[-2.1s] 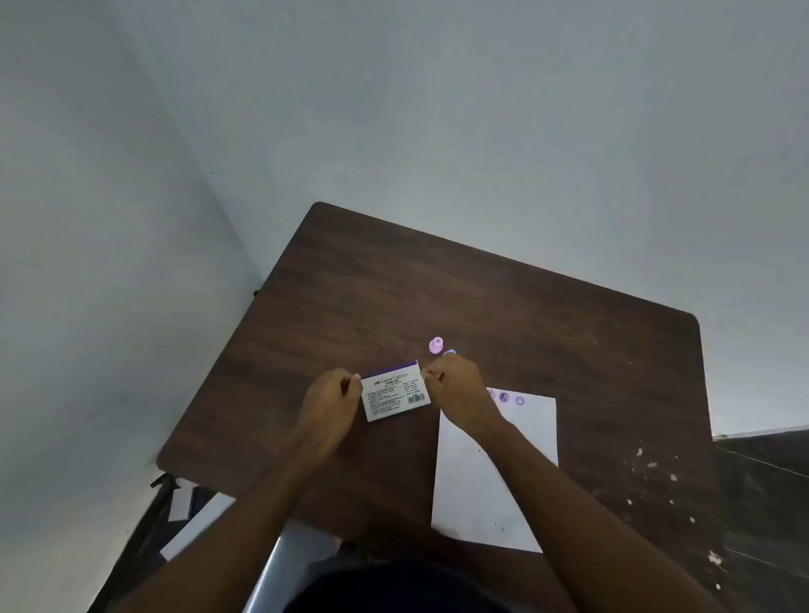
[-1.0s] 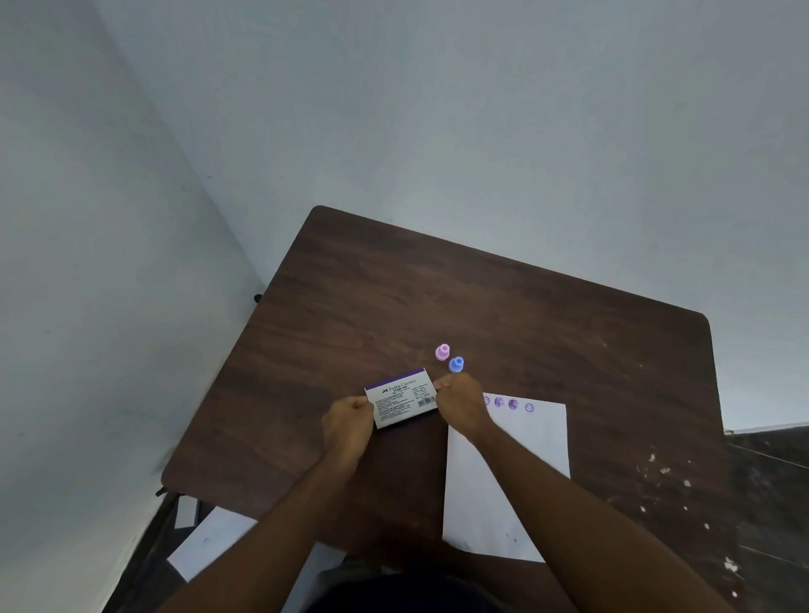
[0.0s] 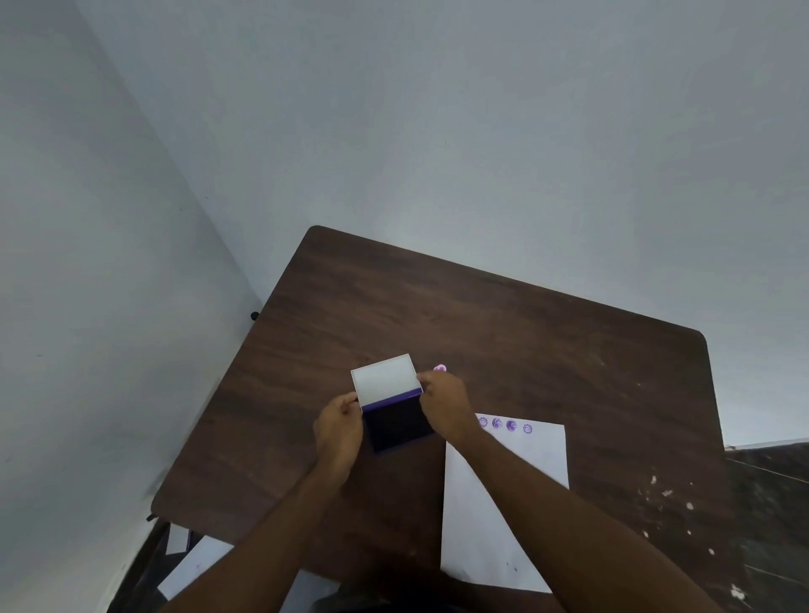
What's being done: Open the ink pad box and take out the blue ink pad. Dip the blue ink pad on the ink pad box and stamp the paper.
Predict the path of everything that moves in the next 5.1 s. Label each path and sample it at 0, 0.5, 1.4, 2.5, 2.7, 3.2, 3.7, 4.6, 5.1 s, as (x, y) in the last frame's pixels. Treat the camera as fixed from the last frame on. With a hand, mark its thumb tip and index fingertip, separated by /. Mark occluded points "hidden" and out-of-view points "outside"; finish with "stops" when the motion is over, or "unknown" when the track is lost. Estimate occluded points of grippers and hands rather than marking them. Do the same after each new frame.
small blue stamp: (454, 384) (454, 384) (454, 389) (456, 379) (452, 380) (427, 384) (427, 390) (409, 405) (399, 414)
round blue stamp cap: (453, 388) (453, 388) (446, 389) (436, 384) (407, 396) (349, 420) (348, 423) hidden hidden
left hand: (354, 405)/(358, 395) (373, 404)/(385, 389) (447, 393)/(438, 378) (444, 391)/(432, 380) (412, 406)/(406, 391) (354, 430)/(352, 409) (351, 432)/(346, 409) (389, 443)/(371, 401) (388, 453)/(371, 402)
right hand: (422, 391)/(418, 382) (444, 388)/(458, 379) (456, 385)/(452, 394) (461, 375)/(457, 376) (454, 377)/(453, 378) (431, 382)/(421, 382) (432, 388)/(422, 388) (408, 401)/(414, 403) (397, 425)/(409, 409)

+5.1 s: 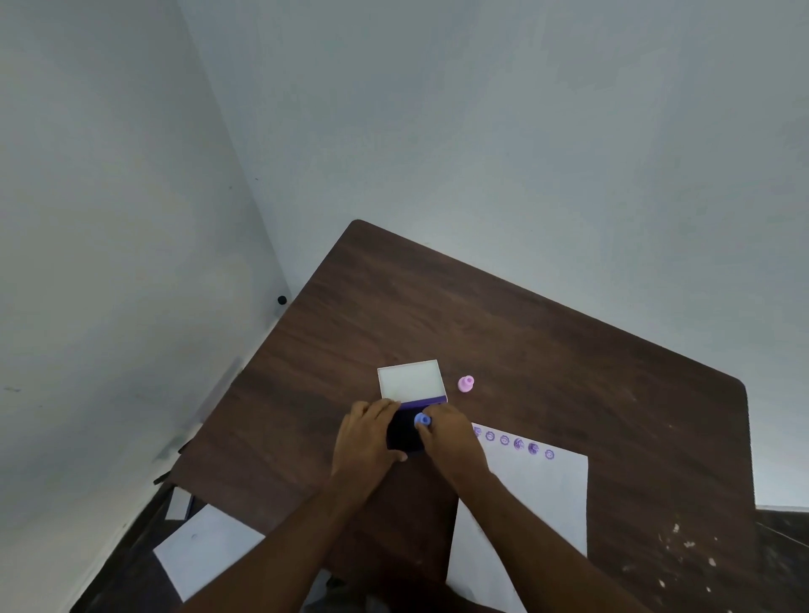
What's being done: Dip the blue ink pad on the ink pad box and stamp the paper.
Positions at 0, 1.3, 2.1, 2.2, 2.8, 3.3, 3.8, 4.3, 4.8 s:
small blue stamp: (422, 420) (415, 422) (416, 422) (416, 421) (467, 417) (562, 447) (596, 465) (576, 463) (574, 460)
left hand: (406, 457)/(395, 403) (407, 457)/(395, 406) (406, 461)/(395, 409) (405, 462)/(394, 410) (448, 443)/(433, 397) (513, 436)/(503, 392) (551, 466)/(539, 436) (558, 480)/(546, 435) (549, 478)/(533, 440)
right hand: (418, 430)/(430, 416) (411, 440)/(417, 410) (412, 439)/(417, 410) (413, 438)/(417, 410) (474, 418)/(460, 416) (564, 447)/(547, 436) (599, 467)/(586, 463) (569, 460)/(570, 466) (567, 459)/(570, 461)

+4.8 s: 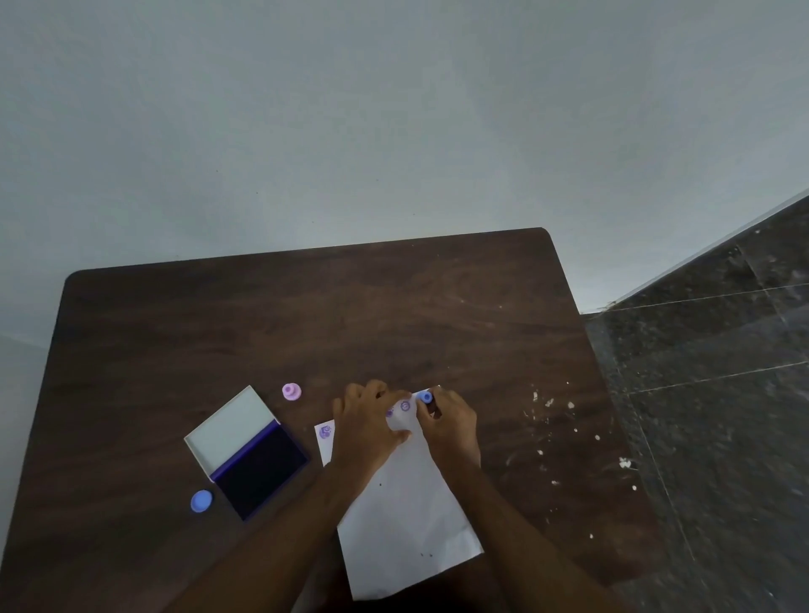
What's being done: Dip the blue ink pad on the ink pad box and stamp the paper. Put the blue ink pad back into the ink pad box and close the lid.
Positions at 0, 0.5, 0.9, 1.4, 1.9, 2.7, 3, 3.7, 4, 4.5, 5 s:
small blue stamp: (426, 397) (425, 397) (419, 400) (418, 398) (419, 398) (439, 402) (418, 396) (315, 418) (268, 439) (241, 460) (231, 480)
round blue stamp cap: (201, 501) (201, 501) (201, 501) (201, 501) (201, 501) (201, 501) (201, 501) (201, 501) (205, 495) (207, 492) (230, 481)
left hand: (413, 427)/(387, 399) (414, 430)/(387, 401) (412, 439)/(389, 408) (411, 442)/(389, 411) (410, 435)/(390, 407) (410, 419)/(390, 384) (396, 415)/(374, 389) (235, 451)/(239, 441) (200, 500)/(183, 487) (200, 511)/(186, 494) (219, 506)/(204, 481)
right hand: (418, 402)/(426, 398) (419, 400)/(426, 396) (412, 404)/(420, 397) (415, 398)/(417, 400) (412, 399)/(414, 400) (431, 402)/(432, 412) (416, 399)/(418, 397) (320, 414)/(318, 412) (271, 440)/(268, 433) (244, 457)/(240, 452) (219, 484)/(232, 468)

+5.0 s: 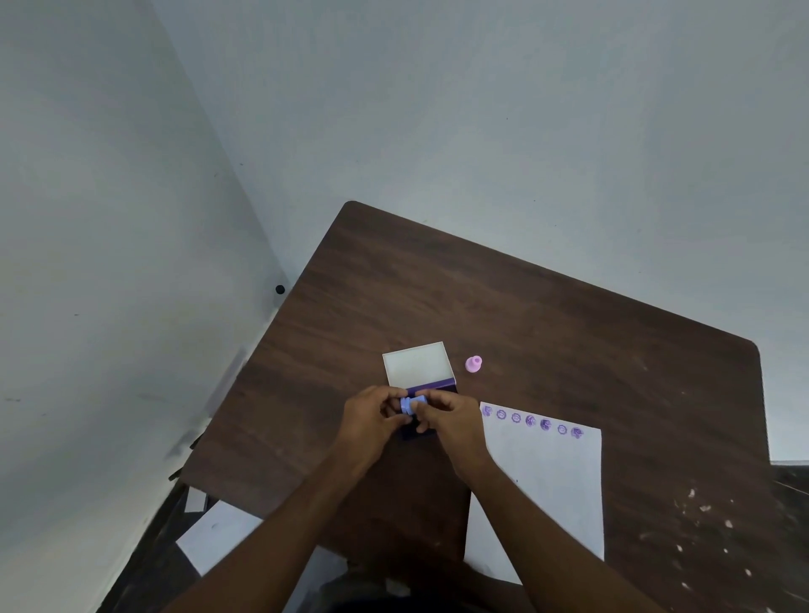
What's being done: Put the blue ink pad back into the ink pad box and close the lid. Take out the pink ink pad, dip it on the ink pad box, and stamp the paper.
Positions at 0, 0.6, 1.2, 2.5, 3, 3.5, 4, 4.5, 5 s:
small blue stamp: (418, 404) (424, 393) (439, 389) (487, 380) hidden hidden hidden hidden (490, 379)
round blue stamp cap: (406, 406) (415, 393) (432, 389) (486, 383) hidden hidden hidden hidden hidden
small pink stamp: (473, 364) (473, 364) (473, 364) (473, 364) (473, 361) (476, 363) (484, 374) (488, 376) (479, 376)
round pink stamp cap: (473, 368) (473, 368) (473, 368) (473, 368) (472, 363) (470, 361) (479, 373) (450, 365) (385, 392)
left hand: (409, 417)/(403, 393) (417, 405)/(415, 382) (435, 405)/(426, 368) (451, 387)/(440, 364) (448, 385)/(442, 368) (479, 368)/(473, 346) (490, 377)/(484, 361) (451, 378)/(451, 358) (388, 402)/(389, 386)
right hand: (414, 401)/(417, 396) (424, 395)/(421, 393) (443, 389)/(434, 388) (472, 367)/(491, 364) (473, 354)/(476, 355) (479, 361)/(473, 364) (491, 366)/(469, 367) (496, 368)/(480, 374) (484, 371)/(472, 373)

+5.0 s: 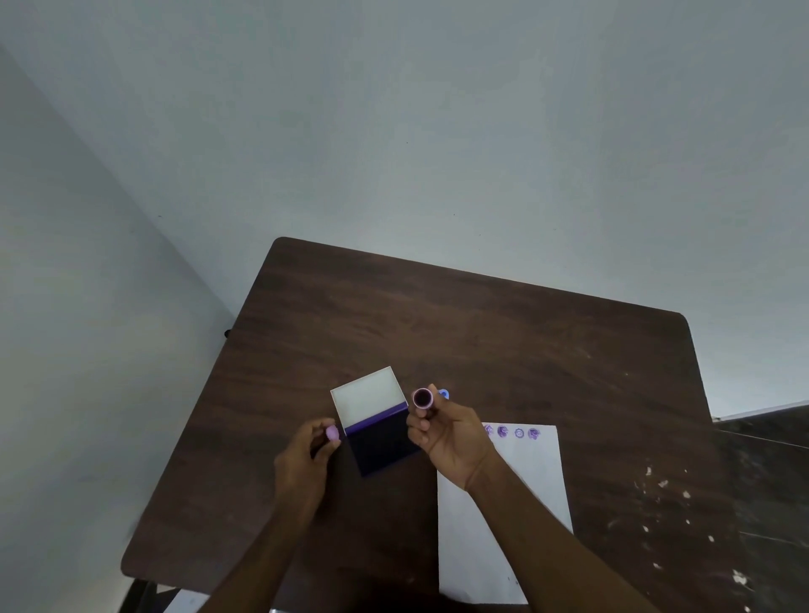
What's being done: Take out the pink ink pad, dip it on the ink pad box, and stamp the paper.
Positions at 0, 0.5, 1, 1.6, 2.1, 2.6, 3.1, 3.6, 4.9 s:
small pink stamp: (423, 398) (420, 396) (416, 397) (403, 409) (393, 417) (384, 432) stops
left hand: (338, 441)/(337, 424) (336, 444)/(336, 430) (336, 438)/(331, 435) (408, 427)/(388, 399) (401, 430)/(384, 408) (393, 444)/(378, 426) (373, 471)/(343, 424) (383, 472)/(357, 420) (382, 467)/(360, 424)
right hand: (427, 393)/(415, 397) (423, 394)/(409, 388) (420, 395)/(405, 389) (410, 406)/(391, 400) (399, 417)/(379, 409) (391, 430)/(374, 427) (373, 434)/(388, 438) (375, 431)/(389, 431) (375, 441)/(388, 425)

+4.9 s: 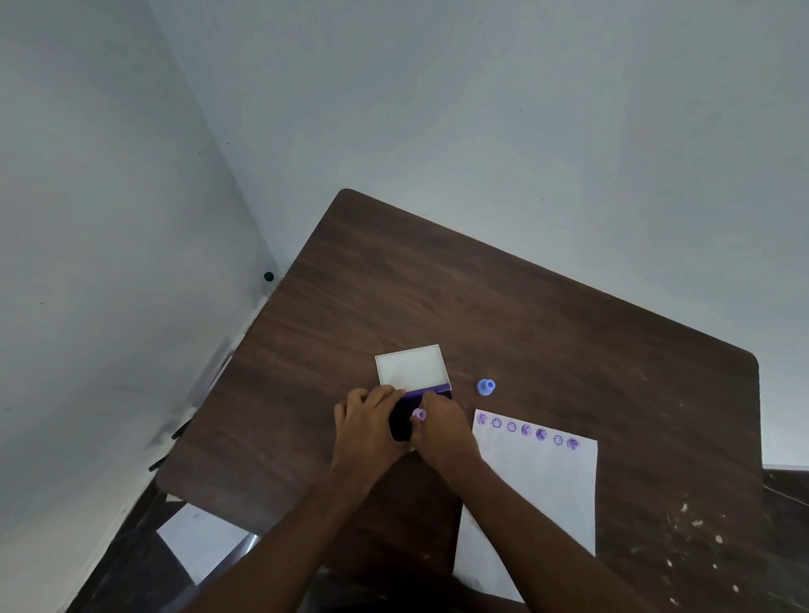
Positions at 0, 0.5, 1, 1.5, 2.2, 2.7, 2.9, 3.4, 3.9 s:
small pink stamp: (420, 415) (419, 415) (442, 412) (490, 411) (524, 419) (616, 462) (624, 465) (604, 454) (596, 451)
left hand: (418, 444)/(401, 396) (417, 444)/(400, 394) (427, 441)/(406, 384) (463, 439)/(439, 381) (488, 448)/(465, 399) (565, 467)/(555, 434) (583, 474)/(577, 439) (576, 467)/(565, 434) (579, 463)/(562, 431)
right hand: (413, 416)/(426, 403) (413, 419)/(426, 404) (438, 405)/(436, 415) (493, 415)/(480, 406) (529, 424)/(512, 414) (618, 465)/(606, 462) (625, 461)/(615, 465) (601, 444)/(595, 455) (592, 447)/(592, 454)

